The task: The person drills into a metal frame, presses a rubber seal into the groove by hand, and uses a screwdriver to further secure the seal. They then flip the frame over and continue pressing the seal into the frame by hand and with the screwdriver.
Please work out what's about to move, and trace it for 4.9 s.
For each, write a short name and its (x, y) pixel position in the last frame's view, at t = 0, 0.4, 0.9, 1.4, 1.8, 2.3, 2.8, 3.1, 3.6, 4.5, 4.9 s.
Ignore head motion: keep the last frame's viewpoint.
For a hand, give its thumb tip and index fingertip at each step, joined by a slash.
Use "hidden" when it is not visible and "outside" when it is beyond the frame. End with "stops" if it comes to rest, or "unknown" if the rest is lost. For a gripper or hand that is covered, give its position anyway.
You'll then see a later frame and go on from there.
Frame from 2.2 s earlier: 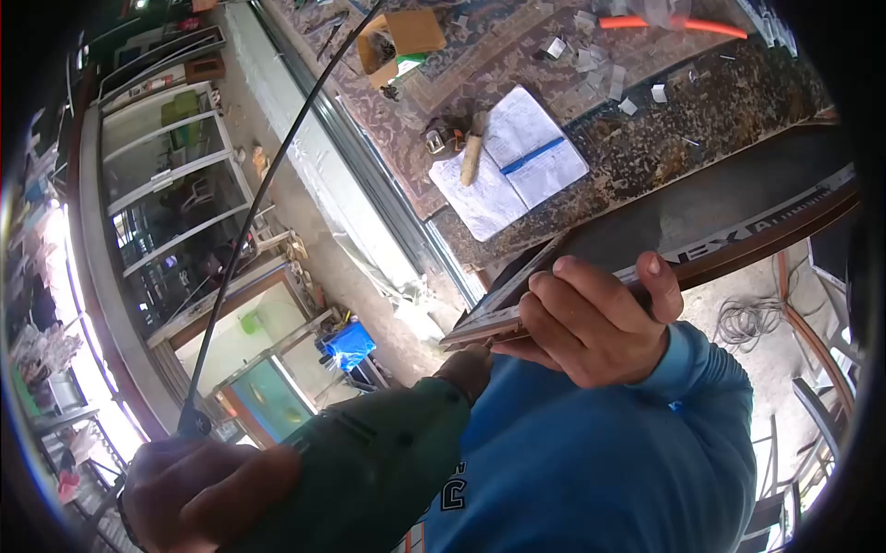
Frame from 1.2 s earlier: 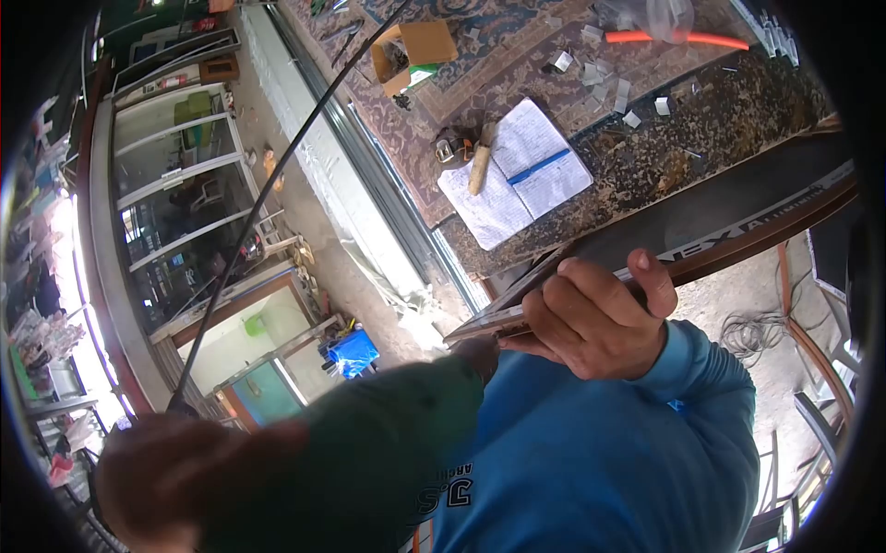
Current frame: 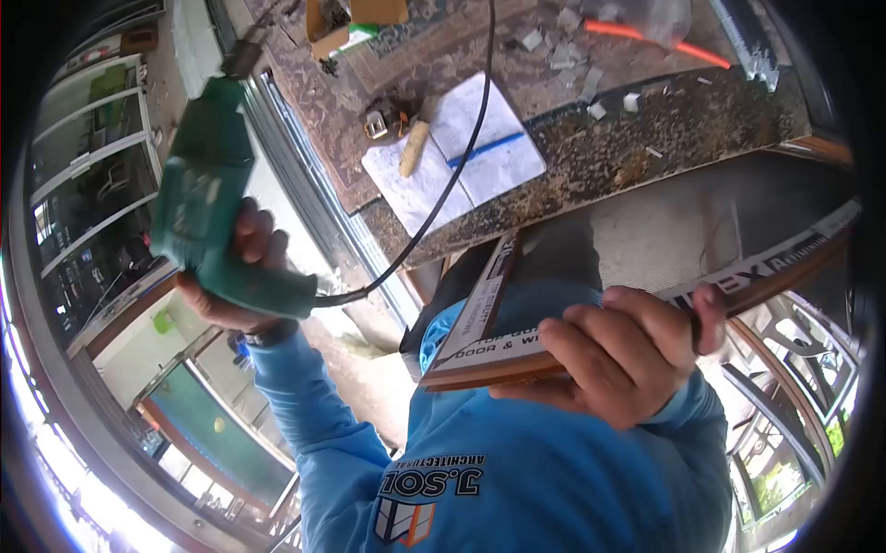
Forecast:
green electric drill: (205, 187) (309, 26) (422, 6) (452, 19) stops
brown aluminum screen frame: (651, 256) (686, 268) (722, 254) (751, 225) (759, 242) (709, 260) (725, 252) (727, 243) (727, 240) (716, 240) (721, 244)
left hand: (176, 291)/(218, 189) (334, 111)/(270, 1) (414, 53)/outside (440, 62)/(468, 18) (510, 51)/(507, 45) (409, 242)/(406, 235) (502, 397)/(506, 391) (507, 393)/(511, 387) (514, 391)/(506, 375) (492, 401)/(516, 383) (511, 389)/(511, 363)
right hand: (503, 378)/(568, 334) (525, 378)/(564, 339) (582, 361)/(609, 334) (561, 386)/(592, 336) (574, 407)/(606, 363) (676, 374)/(705, 293) (688, 370)/(711, 325) (684, 346)/(714, 319) (690, 367)/(715, 324) (674, 338)/(711, 321) (676, 348)/(711, 322)

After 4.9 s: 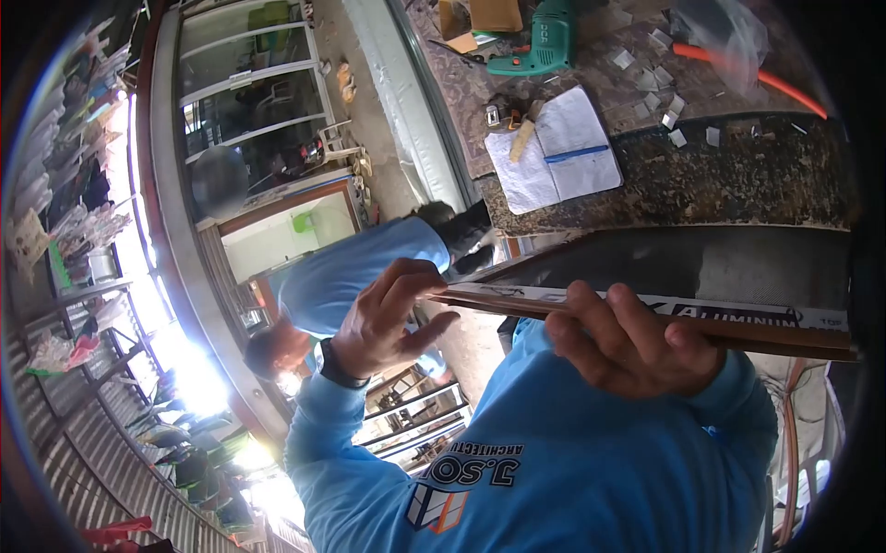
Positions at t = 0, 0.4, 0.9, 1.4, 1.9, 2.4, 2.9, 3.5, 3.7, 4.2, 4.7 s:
brown aluminum screen frame: (664, 279) (661, 278) (670, 282) (668, 277) (669, 277) (669, 275) (673, 276) (672, 274) (673, 275) (679, 274) (697, 287)
left hand: (455, 308)/(444, 283) (457, 309)/(450, 296) (451, 306)/(446, 296) (459, 312)/(448, 296) (463, 307)/(455, 296) (451, 307)/(448, 297) (453, 308)/(449, 302) (452, 306)/(448, 301) (451, 309)/(448, 301) (449, 302)/(452, 296) (458, 309)/(459, 288)
right hand: (566, 338)/(555, 312) (567, 328)/(557, 312) (570, 341)/(553, 315) (569, 324)/(555, 312) (572, 321)/(553, 312) (571, 321)/(555, 312) (569, 330)/(556, 312) (561, 334)/(557, 312) (563, 334)/(557, 314) (566, 332)/(557, 316) (520, 345)/(509, 316)

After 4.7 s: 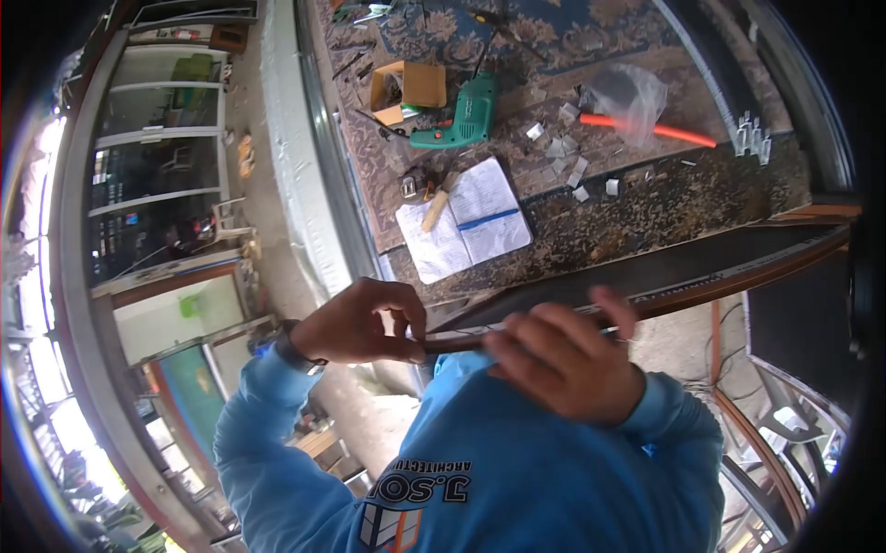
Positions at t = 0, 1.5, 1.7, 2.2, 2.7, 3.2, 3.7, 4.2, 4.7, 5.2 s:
brown aluminum screen frame: (644, 281) (545, 348) (551, 344) (578, 335) (588, 327) (603, 315) (569, 291) (552, 271) (524, 283) (549, 324)
left hand: (422, 358)/(420, 337) (395, 362)/(401, 358) (393, 359)/(400, 359) (397, 356)/(415, 356) (416, 353)/(421, 344) (401, 336)/(414, 334) (493, 230)/(489, 211) (444, 172)/(437, 172) (439, 186)/(436, 176) (348, 362)/(348, 351)
right hand: (505, 371)/(495, 343) (451, 361)/(431, 362) (446, 360)/(430, 364) (484, 356)/(464, 343) (483, 356)/(465, 341) (482, 358)/(463, 347) (490, 380)/(506, 374) (530, 382)/(576, 361) (472, 374)/(500, 337) (454, 374)/(443, 327)

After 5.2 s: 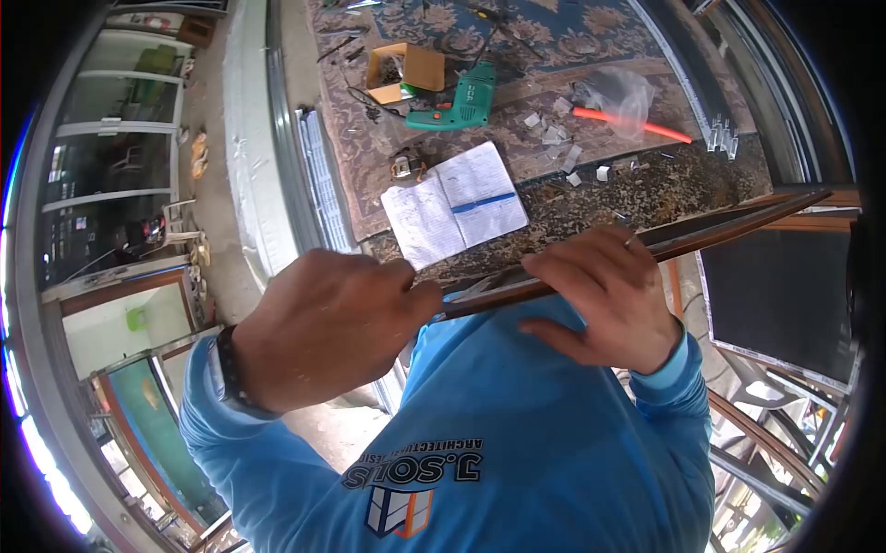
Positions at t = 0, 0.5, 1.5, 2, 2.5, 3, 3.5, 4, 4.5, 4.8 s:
green electric drill: (472, 100) (472, 100) (472, 100) (477, 96) (311, 111) (337, 383) (359, 362) (334, 395) (443, 324) (426, 322)
brown aluminum screen frame: (644, 245) (662, 253) (597, 226) (610, 218) (646, 227) (620, 231) stops
left hand: (403, 322)/(405, 306) (425, 317)/(437, 307) (463, 139)/(462, 105) (456, 121)/(467, 70) (242, 262)/(262, 149) (275, 436)/(227, 282) (290, 414)/(261, 305) (244, 409)/(232, 329) (374, 437)/(382, 278) (385, 450)/(368, 281)
right hand: (533, 323)/(535, 260) (524, 312)/(520, 289) (638, 247)/(639, 226) (570, 259)/(573, 229) (548, 307)/(565, 258) (545, 282)/(576, 271) (559, 276)/(579, 275) (562, 271)/(578, 275) (551, 270)/(570, 277) (537, 282)/(571, 270)

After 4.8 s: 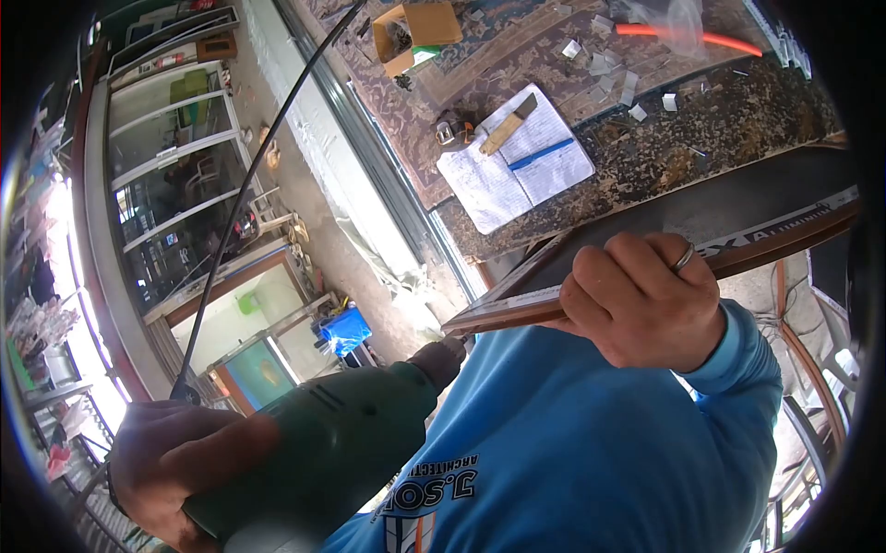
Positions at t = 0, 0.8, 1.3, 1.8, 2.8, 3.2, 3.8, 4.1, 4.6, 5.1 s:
green electric drill: (316, 449) (314, 452) (300, 430) (289, 426) (335, 451) (342, 450) (345, 454) (313, 441) (330, 448) (199, 349)
brown aluminum screen frame: (664, 224) (661, 225) (652, 226) (651, 225) (652, 225) (652, 225) (654, 225) (658, 225) (656, 226) (638, 233)
left hand: (292, 518)/(266, 431) (293, 527)/(268, 424) (287, 515)/(256, 408) (301, 514)/(267, 406) (325, 487)/(266, 418) (316, 478)/(257, 427) (322, 530)/(270, 442) (300, 522)/(216, 354) (292, 511)/(238, 419) (189, 429)/(171, 307)
right hand: (550, 304)/(595, 287) (550, 305)/(596, 286) (540, 317)/(597, 285) (573, 291)/(594, 289) (545, 315)/(595, 283) (540, 316)/(597, 283) (546, 310)/(600, 288) (555, 309)/(597, 288) (549, 308)/(597, 290) (549, 316)/(600, 288)

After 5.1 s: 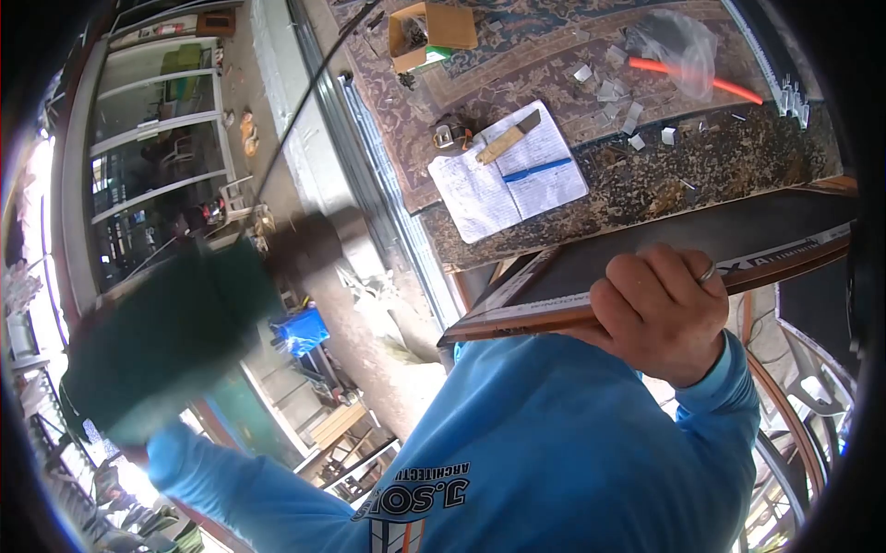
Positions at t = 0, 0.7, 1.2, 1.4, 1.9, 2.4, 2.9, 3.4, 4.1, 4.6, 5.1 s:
green electric drill: (173, 332) (492, 104) (502, 112) (492, 109) stops
brown aluminum screen frame: (658, 249) (612, 256) (589, 256) (618, 280) (739, 335) (741, 343) (678, 282) (669, 249) (681, 247) stops
small black plastic piece: hidden hidden hidden (596, 354) (526, 370) (483, 347) hidden hidden hidden hidden hidden
left hand: (157, 433)/(144, 276) (485, 152)/(491, 98) (500, 156)/(507, 109) (490, 151)/(490, 109) (509, 385)/(515, 350) (466, 361)/(465, 331) (471, 351)/(484, 343) (480, 344)/(492, 329) (489, 340)/(500, 318) (501, 348)/(509, 334) (489, 343)/(500, 330)
right hand: (566, 323)/(619, 298) (545, 361)/(534, 335) (585, 352)/(582, 352) (578, 352)/(573, 336) (522, 369)/(554, 360) (589, 348)/(607, 308) (653, 312)/(681, 250) (670, 277)/(672, 245) (651, 301)/(667, 263) (657, 298)/(669, 268) (655, 300)/(666, 272)

